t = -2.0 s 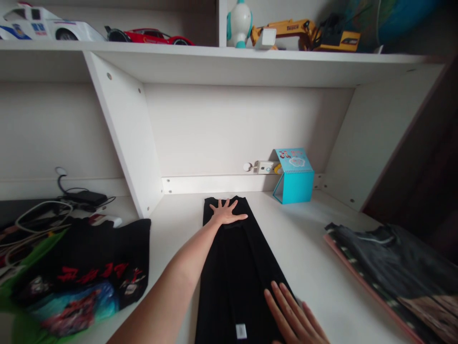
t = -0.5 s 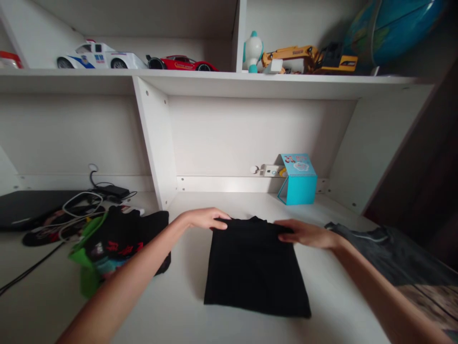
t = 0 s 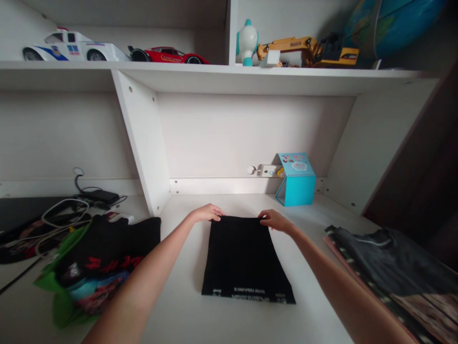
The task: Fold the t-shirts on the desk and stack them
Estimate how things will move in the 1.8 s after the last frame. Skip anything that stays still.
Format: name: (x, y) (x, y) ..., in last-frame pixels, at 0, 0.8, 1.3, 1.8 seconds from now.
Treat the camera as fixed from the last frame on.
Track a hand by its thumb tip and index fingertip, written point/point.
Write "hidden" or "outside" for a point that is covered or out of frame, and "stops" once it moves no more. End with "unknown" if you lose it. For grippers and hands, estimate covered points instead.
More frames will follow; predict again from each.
black t-shirt with white lettering: (245, 259) (262, 208) (254, 258) (261, 280)
left hand: (220, 221)/(225, 217) (219, 199)/(223, 197) (256, 310)/(262, 288) (224, 269)/(225, 250)
right hand: (259, 220)/(259, 219) (290, 241)/(282, 234) (289, 268)/(283, 269) (294, 268)/(294, 267)

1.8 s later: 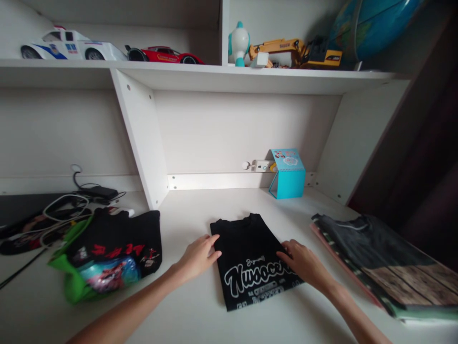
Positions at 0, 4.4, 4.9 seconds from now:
black t-shirt with white lettering: (252, 260) (378, 259) (378, 259)
black t-shirt with colorful print: (114, 248) hidden (224, 276)

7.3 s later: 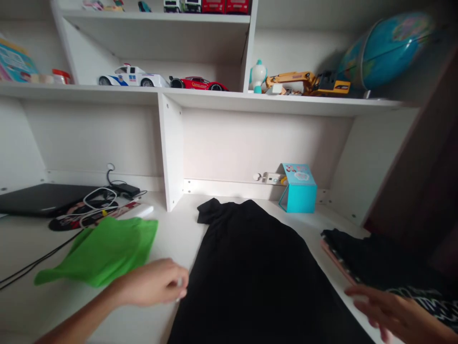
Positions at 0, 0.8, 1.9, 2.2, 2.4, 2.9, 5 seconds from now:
black t-shirt with colorful print: (258, 277) (247, 259) (241, 256) (243, 257) (243, 261) (240, 264) (264, 269)
left hand: (183, 293)/(180, 304) (227, 221)/(222, 212) (227, 222)/(221, 213) (227, 222)/(219, 211) (228, 222)/(219, 212) (220, 215)/(216, 210) (224, 190)/(223, 190)
right hand: (356, 304)/(345, 297) (272, 220)/(270, 217) (269, 196)/(272, 194) (241, 224)/(246, 215) (239, 229)/(244, 219) (243, 233)/(250, 223) unknown

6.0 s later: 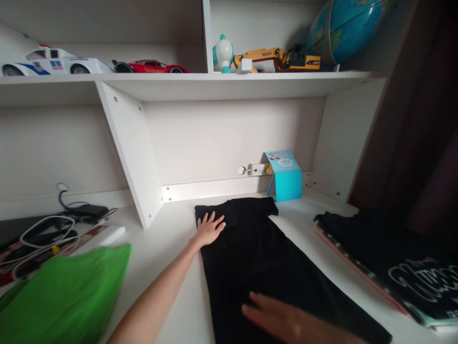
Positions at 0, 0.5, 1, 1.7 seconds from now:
black t-shirt with colorful print: (265, 268) (262, 258) (264, 261) (252, 265)
right hand: (270, 315)/(250, 278) (273, 208)/(277, 207) (269, 207)/(273, 207) (231, 198)/(229, 194)

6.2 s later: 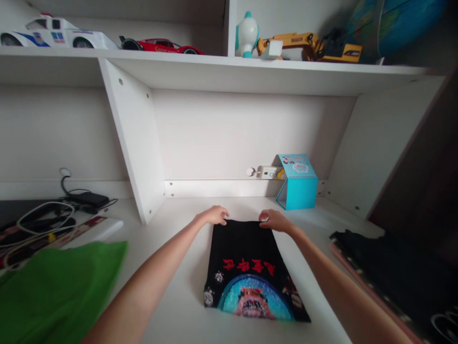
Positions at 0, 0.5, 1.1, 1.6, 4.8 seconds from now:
black t-shirt with colorful print: (250, 270) (255, 216) (250, 281) (247, 290) (444, 308)
green t-shirt with beer mug print: (61, 291) (61, 291) (61, 291) (61, 291) (54, 306)
left hand: (227, 223)/(230, 219) (230, 188)/(229, 187) outside/(280, 322) (210, 257)/(218, 253) (98, 255)/(101, 250)
right hand: (259, 221)/(260, 220) (285, 192)/(284, 187) (279, 258)/(268, 246) outside (370, 278)/(354, 260)

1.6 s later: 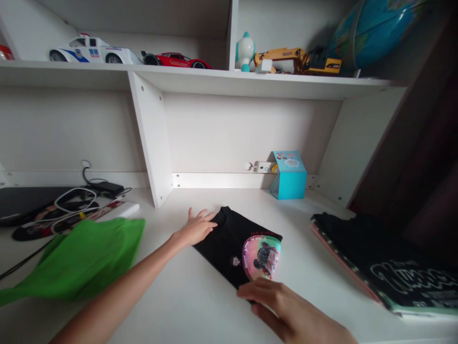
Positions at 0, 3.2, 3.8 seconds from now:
black t-shirt with colorful print: (240, 247) (368, 250) (368, 250)
green t-shirt with beer mug print: (86, 258) (98, 257) (109, 252)
left hand: (212, 227)/(218, 227) (125, 225)/(126, 222) (185, 236)/(186, 244)
right hand: (257, 304)/(239, 296) (329, 239)/(322, 230) (236, 280)/(231, 235)

